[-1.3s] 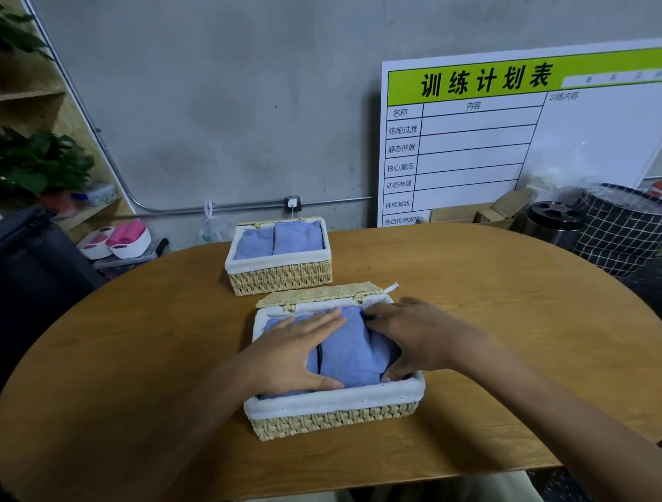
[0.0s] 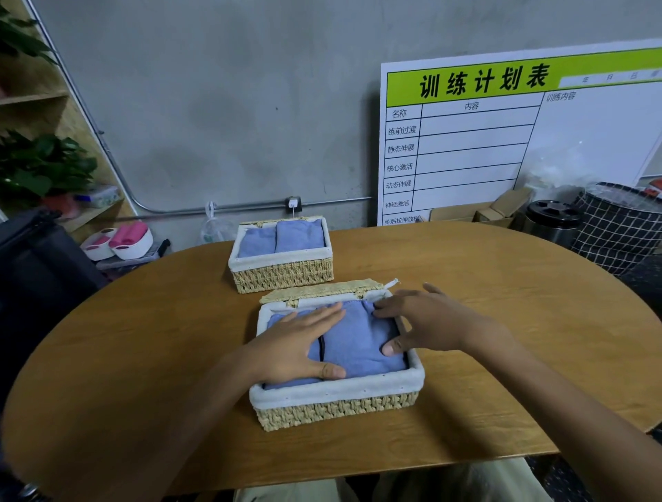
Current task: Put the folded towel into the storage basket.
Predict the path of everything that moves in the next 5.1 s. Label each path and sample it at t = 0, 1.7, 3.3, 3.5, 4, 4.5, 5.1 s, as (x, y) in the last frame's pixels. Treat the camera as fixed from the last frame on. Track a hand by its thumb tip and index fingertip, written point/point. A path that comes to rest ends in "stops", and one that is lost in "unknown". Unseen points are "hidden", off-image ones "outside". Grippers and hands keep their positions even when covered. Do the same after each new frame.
wicker basket with lid and white liner: (336, 367) (346, 359) (423, 330) (422, 320) (421, 319) (411, 287) (395, 250)
folded blue towel: (362, 340) (442, 313) (442, 313) (442, 313) hidden hidden hidden
right hand: (382, 347)/(376, 316) (383, 282)/(368, 302) (463, 260)/(452, 253) (472, 249)/(463, 240) (509, 265)/(473, 259) (468, 248)/(460, 240) (443, 224)/(429, 223)

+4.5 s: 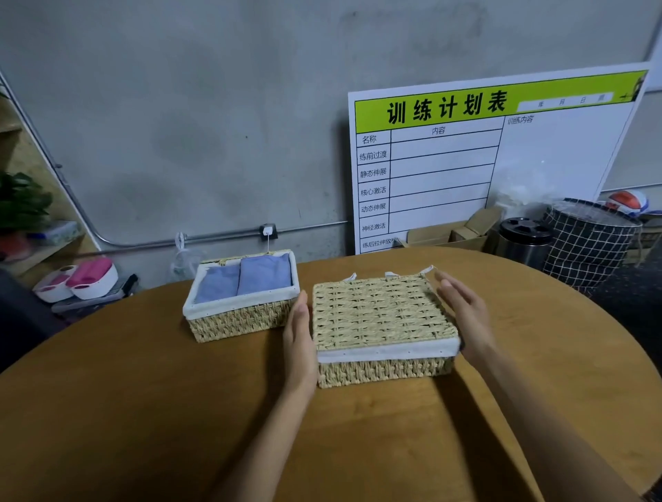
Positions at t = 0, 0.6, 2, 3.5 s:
wicker basket with lid and white liner: (383, 329) (366, 284) (364, 266) (364, 266)
left hand: (306, 305)/(307, 289) (320, 274)/(316, 259) (197, 250)/(210, 264) (209, 262)/(210, 251)
right hand: (440, 283)/(432, 273) (414, 255)/(400, 254) (275, 238)/(288, 246) (272, 265)/(278, 258)

